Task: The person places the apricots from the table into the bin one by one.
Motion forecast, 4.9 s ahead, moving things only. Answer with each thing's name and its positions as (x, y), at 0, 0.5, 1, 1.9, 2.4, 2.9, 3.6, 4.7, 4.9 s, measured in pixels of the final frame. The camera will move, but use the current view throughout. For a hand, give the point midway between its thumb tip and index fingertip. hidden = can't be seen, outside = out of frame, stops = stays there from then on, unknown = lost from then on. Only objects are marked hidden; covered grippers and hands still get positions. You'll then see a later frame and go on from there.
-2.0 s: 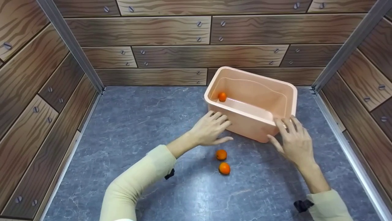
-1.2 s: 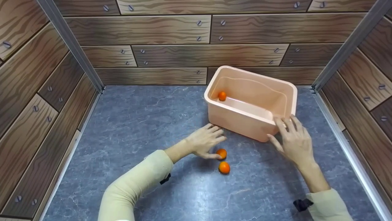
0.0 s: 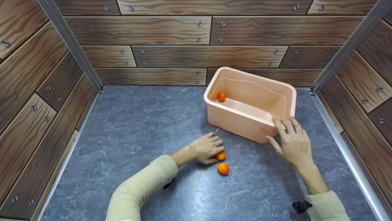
small orange apricot: (221, 155) (221, 156) (221, 155) (222, 144) (228, 135) (232, 125) (235, 108) (233, 98) (234, 97)
left hand: (225, 157) (225, 157) (225, 157) (227, 147) (233, 138) (238, 128) (240, 113) (237, 102) (239, 102)

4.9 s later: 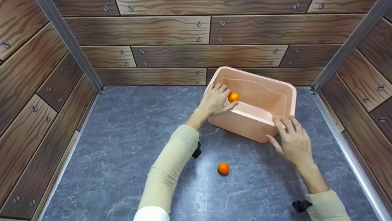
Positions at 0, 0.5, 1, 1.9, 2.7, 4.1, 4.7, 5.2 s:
small orange apricot: (233, 97) (266, 112) stops
small orange apricot: (223, 168) (223, 168) (223, 168) (223, 168) (223, 168) (224, 169) (226, 166) (229, 151)
left hand: (238, 102) (240, 102) (241, 110) (238, 131) (232, 157) (229, 171) (232, 167) (235, 152)

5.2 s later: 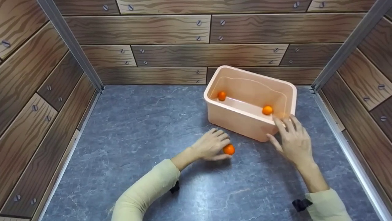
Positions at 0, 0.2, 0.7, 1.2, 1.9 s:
small orange apricot: (229, 150) (230, 140) (235, 129) (238, 114) (237, 101)
left hand: (235, 151) (236, 143) (242, 132) (244, 117) (243, 105)

